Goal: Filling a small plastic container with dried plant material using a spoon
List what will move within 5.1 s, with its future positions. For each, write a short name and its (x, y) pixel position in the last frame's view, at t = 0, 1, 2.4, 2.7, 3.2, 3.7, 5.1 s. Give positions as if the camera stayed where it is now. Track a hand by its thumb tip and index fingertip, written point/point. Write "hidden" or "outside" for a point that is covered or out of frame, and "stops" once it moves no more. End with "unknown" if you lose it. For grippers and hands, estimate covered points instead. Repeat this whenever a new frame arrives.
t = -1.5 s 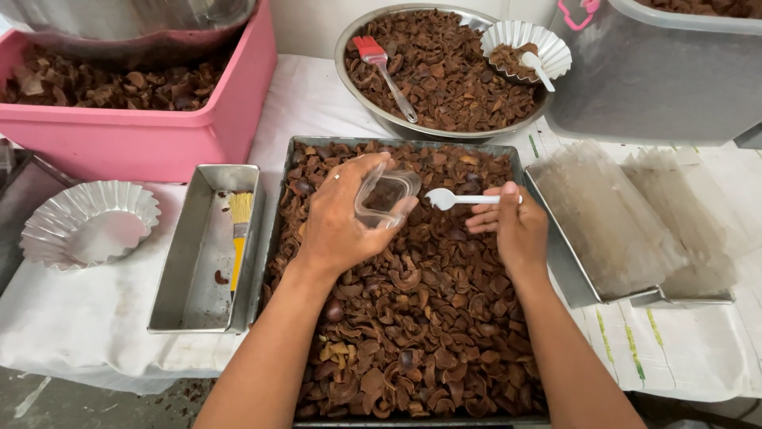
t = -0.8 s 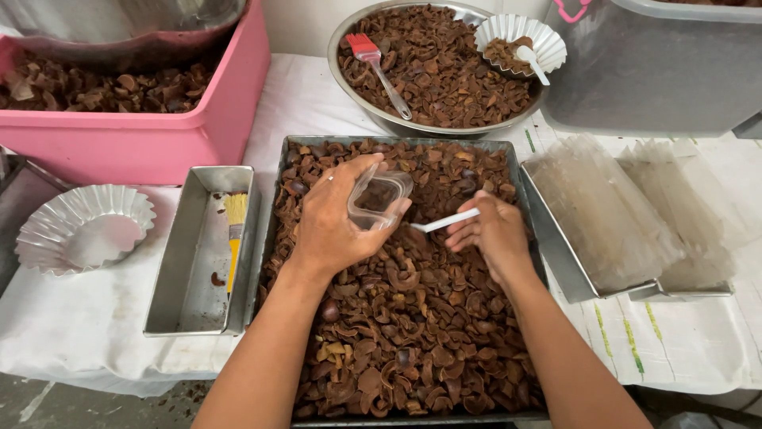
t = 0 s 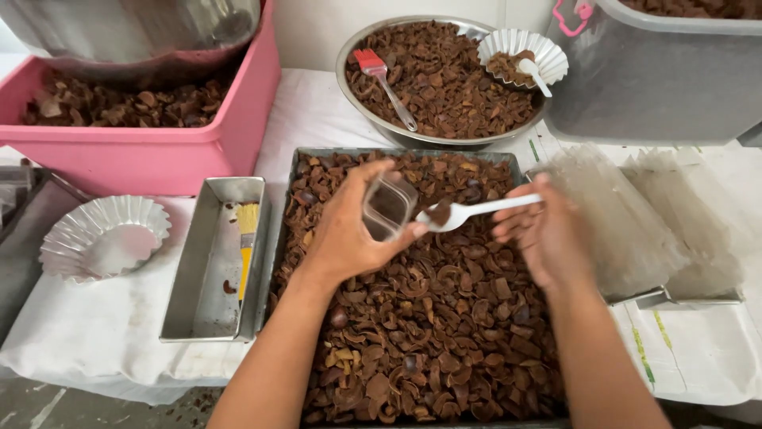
white plastic spoon: (479, 209) (475, 229) (487, 196) (489, 170) (497, 192) (463, 223) (434, 225)
left hand: (424, 238)/(389, 167) (404, 202)/(375, 168) (422, 243)/(394, 177) (434, 245)/(401, 174) (420, 224)/(395, 173) (417, 221)/(388, 172) (412, 219)/(380, 164)
right hand: (545, 177)/(510, 196) (507, 176)/(487, 208) (561, 155)/(516, 180) (577, 108)/(526, 148) (566, 154)/(528, 175) (504, 170)/(478, 202) (471, 185)/(444, 210)

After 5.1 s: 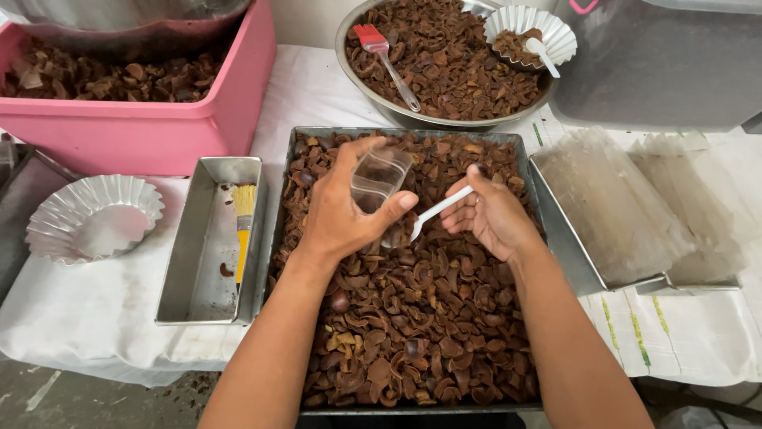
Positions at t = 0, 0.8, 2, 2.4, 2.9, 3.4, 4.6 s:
white plastic spoon: (436, 210) (490, 178) (432, 209) (435, 206) (519, 159) (511, 162) (416, 222)
small clear plastic bag: (380, 181) (414, 201) (378, 176) (369, 173) (404, 191) (396, 189) (392, 180)
left hand: (417, 203)/(384, 144) (449, 243)/(417, 166) (415, 186)/(382, 145) (405, 183)/(375, 140) (435, 226)/(405, 156) (425, 206)/(403, 157) (425, 198)/(393, 149)
right hand: (475, 169)/(447, 194) (579, 146)/(526, 165) (463, 170)/(438, 199) (484, 164)/(455, 189) (618, 115)/(560, 142) (600, 179)/(559, 167) (446, 181)/(424, 209)

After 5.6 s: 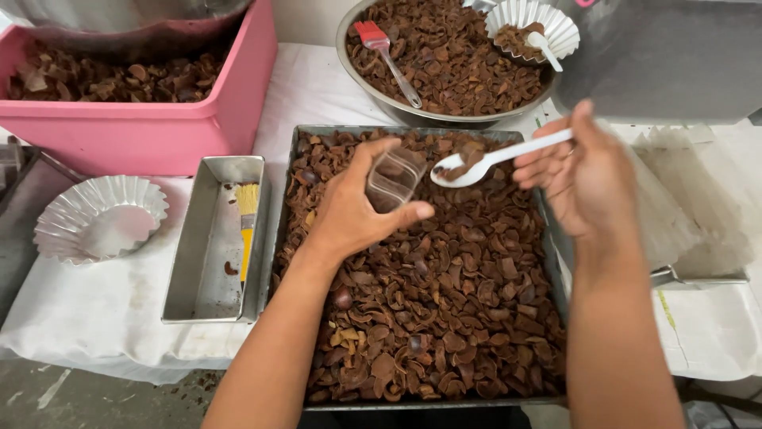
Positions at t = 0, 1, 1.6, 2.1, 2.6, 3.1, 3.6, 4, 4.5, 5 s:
white plastic spoon: (502, 155) (462, 227) (442, 230) (472, 206) (503, 138) (493, 149) (478, 203) (456, 217) (447, 220) (494, 183)
small clear plastic bag: (394, 180) (391, 178) (391, 178) (392, 184) (411, 190) (404, 189) (389, 185) (391, 186) (387, 186) (400, 191)
left hand: (426, 213)/(399, 143) (424, 197)/(391, 145) (425, 195)/(392, 144) (428, 213)/(398, 154) (440, 229)/(412, 158) (437, 219)/(407, 156) (426, 198)/(395, 158) (428, 202)/(397, 161) (419, 200)/(390, 158) (430, 226)/(402, 164)
right hand: (582, 105)/(539, 125) (482, 165)/(467, 204) (470, 175)/(452, 207) (522, 147)/(489, 178) (591, 56)/(535, 106) (599, 100)/(544, 130) (521, 148)/(494, 182) (482, 170)/(460, 202) (479, 172)/(456, 201) (560, 131)/(518, 162)

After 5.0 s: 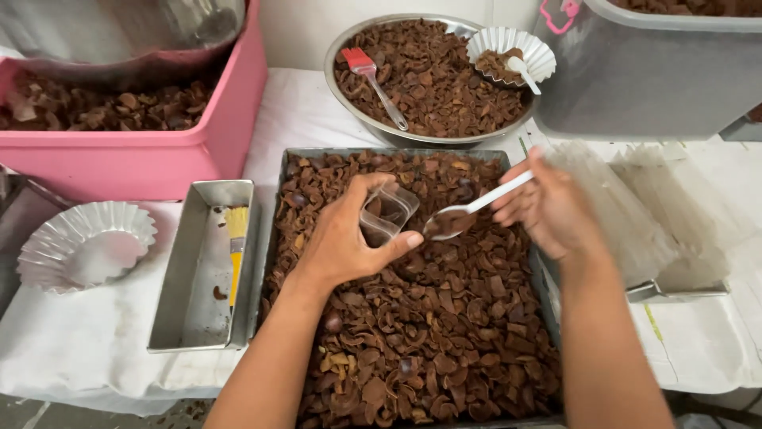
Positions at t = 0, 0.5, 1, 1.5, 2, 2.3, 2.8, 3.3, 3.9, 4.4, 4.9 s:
white plastic spoon: (480, 203) (457, 167) (452, 190) (492, 189) (457, 225) (447, 235) (433, 230) (477, 201) (467, 185) (439, 203) (478, 201)
small clear plastic bag: (388, 213) (395, 211) (392, 211) (390, 211) (380, 207) (384, 209) (379, 208) (386, 213) (391, 208) (386, 215) (373, 203)
left hand: (418, 246)/(390, 187) (425, 239)/(391, 177) (422, 237)/(392, 180) (420, 237)/(392, 180) (410, 221)/(385, 175) (411, 225)/(387, 179) (407, 223)/(383, 178) (418, 244)/(390, 178) (424, 236)/(393, 174) (423, 233)/(393, 181) (403, 212)/(379, 175)
right hand: (539, 152)/(502, 182) (527, 108)/(487, 142) (519, 176)/(484, 179) (603, 191)/(542, 185) (490, 186)/(468, 213) (482, 191)/(456, 219) (473, 194)/(445, 217) (554, 156)/(507, 183) (527, 177)/(498, 178) (509, 199)/(483, 203) (555, 204)/(514, 201)

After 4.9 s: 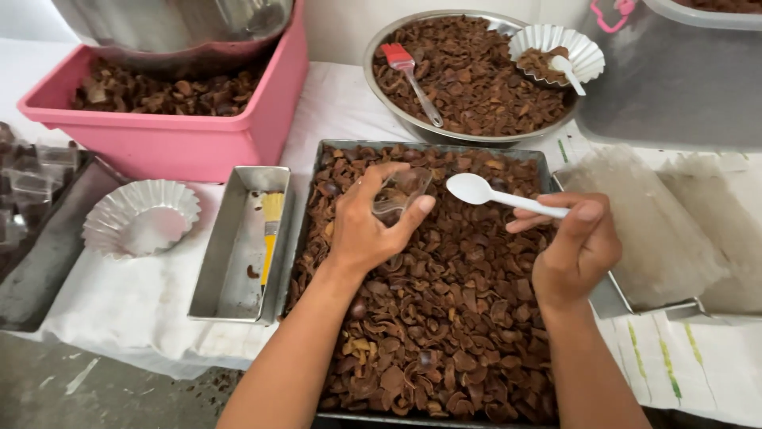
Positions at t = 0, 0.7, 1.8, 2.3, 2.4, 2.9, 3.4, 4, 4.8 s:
white plastic spoon: (508, 199) (495, 208) (496, 217) (470, 221) (465, 228) hidden hidden (459, 223) (527, 216)
small clear plastic bag: (400, 195) (271, 153) outside hidden hidden hidden hidden hidden hidden
small clear plastic bag: hidden hidden hidden hidden hidden hidden (624, 214) (627, 149) (462, 178)
left hand: (430, 205)/(409, 167) (305, 170)/(262, 116) unknown
right hand: (591, 206)/(547, 201) (560, 212)/(532, 205) (562, 208)/(535, 215) (524, 216)/(506, 218) (496, 214)/(482, 225) (448, 229)/(445, 221) (435, 231)/(433, 230) (456, 222)/(450, 236) (503, 206)/(487, 203)

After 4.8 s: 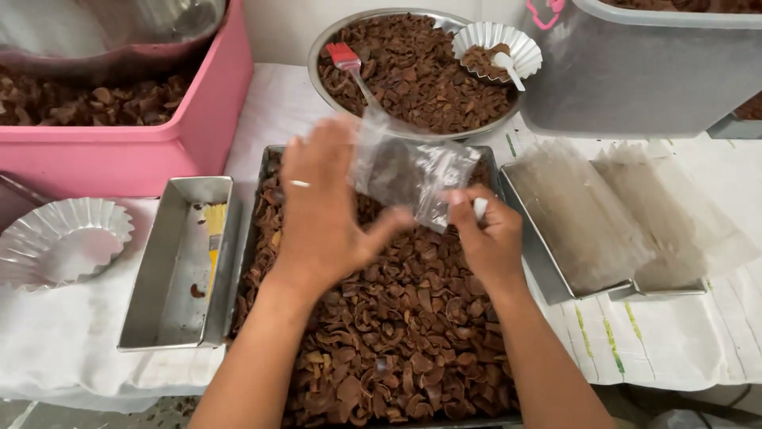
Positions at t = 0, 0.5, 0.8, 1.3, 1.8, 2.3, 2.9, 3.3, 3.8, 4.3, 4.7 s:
white plastic spoon: (479, 209) (464, 222) (460, 215) (460, 231) (493, 231) (482, 191) (500, 188) (467, 197) (461, 192) (497, 159) (473, 178)
small clear plastic bag: (411, 174) (408, 207) (431, 231) (430, 239) (415, 235) (399, 219) (393, 204) (391, 202) (377, 196) (380, 193) (383, 193)
left hand: (428, 212)/(376, 134) (433, 256)/(411, 165) (445, 267)/(435, 195) (438, 286)/(441, 181) (429, 263)/(419, 198) (428, 240)/(396, 190) (420, 232)/(390, 164) (413, 233)/(386, 167) (409, 227)/(371, 158) (413, 230)/(372, 154) (421, 238)/(375, 152)
right hand: (455, 200)/(440, 198) (438, 216)/(432, 216) (430, 226)/(427, 208) (430, 223)/(430, 226) (467, 218)/(450, 206) (525, 174)/(492, 181) (527, 169)/(503, 189) (487, 180)/(464, 190) (493, 175)/(466, 182) (560, 140)/(507, 149) (492, 173)/(468, 169)

